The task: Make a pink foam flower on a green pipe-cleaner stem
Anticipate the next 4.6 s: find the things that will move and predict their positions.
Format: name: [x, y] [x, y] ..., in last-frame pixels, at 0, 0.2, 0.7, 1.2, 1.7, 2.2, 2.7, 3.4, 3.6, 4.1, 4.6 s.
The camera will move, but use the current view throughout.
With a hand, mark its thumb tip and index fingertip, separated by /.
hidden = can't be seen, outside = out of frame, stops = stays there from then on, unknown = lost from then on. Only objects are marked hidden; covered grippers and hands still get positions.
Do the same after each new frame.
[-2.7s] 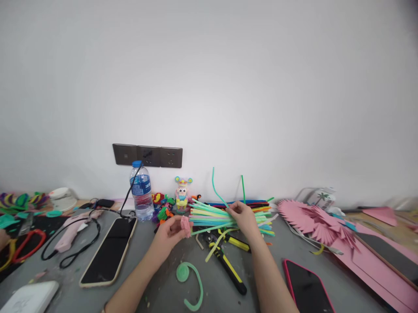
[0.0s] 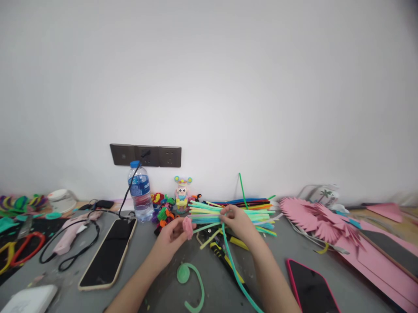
small pink flower piece: [188, 228] [187, 227] [183, 221] [184, 219] [182, 229] [185, 235] [183, 236] [187, 249] [187, 253] [183, 248] [181, 247]
long teal-green pipe cleaner: [233, 263] [219, 255] [241, 192] [243, 237] [238, 246] [247, 239] [248, 239] [228, 213] [225, 214] [197, 200] [193, 199]
left hand: [190, 231]/[192, 224] [190, 230]/[191, 222] [185, 222]/[185, 214] [188, 226]/[186, 215] [183, 220]/[184, 222] [181, 221]/[179, 230] [181, 222]/[177, 230] [190, 232]/[184, 239] [194, 237]/[189, 242] [192, 237]/[183, 239] [188, 234]/[182, 235]
right hand: [220, 216]/[222, 216] [219, 203]/[216, 204] [229, 194]/[221, 199] [189, 217]/[191, 209] [187, 218]/[192, 214] [189, 221]/[192, 219] [187, 224]/[191, 222] [189, 230]/[192, 228] [188, 232]/[190, 230] [186, 225]/[191, 233] [185, 225]/[188, 231]

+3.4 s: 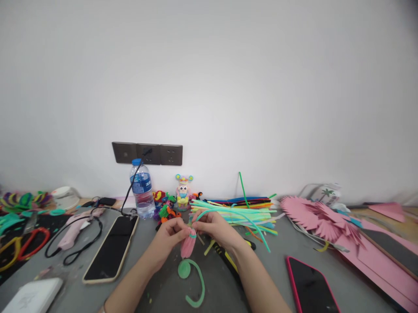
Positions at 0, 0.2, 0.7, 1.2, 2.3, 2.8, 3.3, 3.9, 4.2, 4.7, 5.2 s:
small pink flower piece: [188, 245] [188, 248] [185, 245] [183, 243] [182, 231] [179, 231] [177, 233] [176, 233] [177, 235] [176, 245] [178, 252]
long teal-green pipe cleaner: [229, 210] [226, 211] [199, 198] [195, 197] [217, 198] [226, 197] [222, 195] [201, 186] [204, 186] [210, 182] [193, 196]
left hand: [191, 229]/[185, 236] [196, 234]/[190, 239] [193, 233]/[185, 236] [190, 231]/[183, 231] [182, 219]/[180, 219] [186, 220]/[182, 219] [184, 216]/[184, 221] [192, 228]/[187, 226] [191, 226]/[185, 228] [192, 227]/[186, 233] [195, 231]/[193, 239]
right hand: [191, 226]/[193, 225] [190, 228]/[191, 227] [188, 222]/[192, 229] [186, 222]/[190, 228] [188, 216]/[190, 221] [199, 204]/[202, 211] [195, 212]/[198, 211] [190, 213]/[186, 216] [192, 209]/[186, 219] [195, 208]/[188, 216] [192, 211]/[185, 220]

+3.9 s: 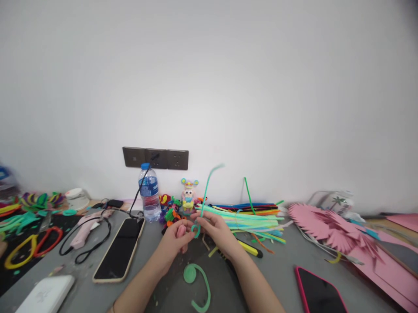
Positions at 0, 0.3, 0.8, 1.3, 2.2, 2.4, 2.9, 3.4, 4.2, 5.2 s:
small pink flower piece: [182, 236] [183, 238] [183, 247] [184, 255] hidden hidden hidden hidden hidden [183, 239]
long teal-green pipe cleaner: [206, 190] [210, 190] [216, 186] [199, 200] [250, 204] [251, 215] [244, 197] [252, 210] [259, 216] [234, 193]
left hand: [198, 231]/[193, 230] [197, 230]/[191, 231] [198, 230]/[192, 236] [201, 234]/[199, 242] [191, 223]/[192, 226] [192, 224]/[190, 225] [192, 224]/[191, 229] [192, 224]/[189, 230] [192, 224]/[192, 225] [197, 237]/[197, 240]
right hand: [197, 217]/[192, 219] [198, 213]/[192, 223] [201, 212]/[194, 219] [198, 214]/[191, 223] [214, 203]/[207, 210] [208, 206]/[201, 216] [202, 210]/[195, 224] [206, 209]/[199, 222] [216, 204]/[204, 210] [204, 209]/[193, 217]

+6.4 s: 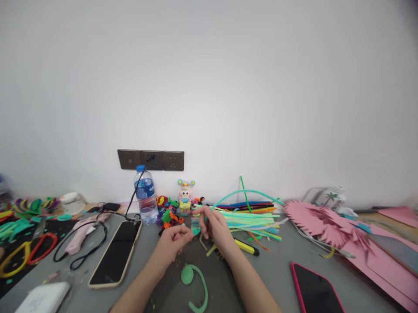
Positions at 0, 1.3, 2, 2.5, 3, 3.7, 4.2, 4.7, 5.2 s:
small pink flower piece: [178, 237] hidden hidden hidden hidden [171, 251] hidden hidden hidden
long teal-green pipe cleaner: [236, 192] [245, 219] [235, 231] [213, 189] [227, 206] [234, 223] [203, 186] [230, 210] [208, 185]
left hand: [196, 233]/[192, 239] [187, 224]/[186, 233] [189, 227]/[185, 237] [192, 230]/[187, 237] [189, 227]/[185, 237] [186, 223]/[185, 224] [195, 234]/[190, 245] [185, 222]/[185, 226] [195, 232]/[191, 244]
right hand: [204, 207]/[192, 215] [196, 212]/[186, 224] [194, 219]/[195, 222] [195, 218]/[198, 222] [194, 218]/[195, 221] [193, 218]/[198, 220] [191, 221]/[190, 225] [191, 222]/[195, 224] [191, 221]/[197, 223]

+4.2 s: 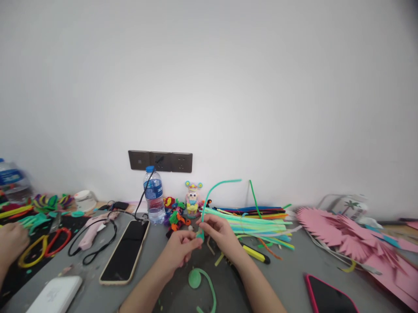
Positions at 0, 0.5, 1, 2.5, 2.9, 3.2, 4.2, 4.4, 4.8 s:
long teal-green pipe cleaner: [212, 189] [240, 214] [217, 187] [228, 201] [226, 197] [236, 227] [194, 211] [194, 207] [224, 203]
left hand: [204, 236]/[198, 248] [194, 224]/[193, 228] [204, 235]/[199, 247] [200, 230]/[196, 243] [201, 235]/[200, 238] [193, 224]/[192, 227] [213, 253]/[200, 260] [211, 248]/[200, 258] [201, 233]/[195, 244]
right hand: [199, 223]/[198, 227] [200, 224]/[203, 226] [200, 223]/[206, 226] [203, 219]/[205, 225] [204, 219]/[205, 222] [201, 225]/[205, 227] [197, 235]/[193, 239] [199, 231]/[196, 235] [200, 227]/[196, 228]

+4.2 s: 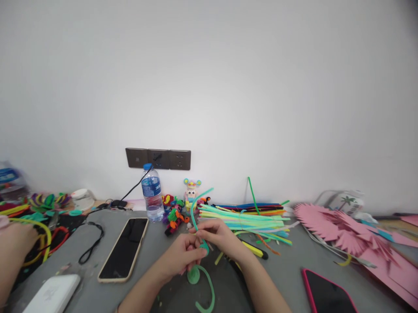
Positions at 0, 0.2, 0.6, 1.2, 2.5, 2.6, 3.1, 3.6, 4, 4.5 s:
small pink flower piece: hidden hidden [180, 256] [178, 250] [181, 235] [181, 236] [178, 246] [179, 247] [178, 235] [179, 235]
long teal-green pipe cleaner: [192, 209] [192, 205] [222, 200] [223, 209] [203, 193] [201, 194] [222, 197] [223, 203] [198, 193] [209, 199]
left hand: [211, 250]/[198, 257] [209, 245]/[198, 255] [200, 230]/[194, 241] [194, 223]/[192, 227] [201, 234]/[191, 236] [202, 236]/[192, 237] [194, 224]/[191, 227] [194, 224]/[189, 229] [198, 227]/[191, 232] [199, 229]/[195, 235]
right hand: [196, 232]/[192, 236] [197, 228]/[194, 232] [198, 224]/[195, 226] [198, 224]/[197, 226] [196, 230]/[201, 233] [196, 232]/[202, 236] [196, 222]/[201, 225] [195, 228]/[197, 227] [197, 226]/[200, 228] [196, 233]/[201, 237]

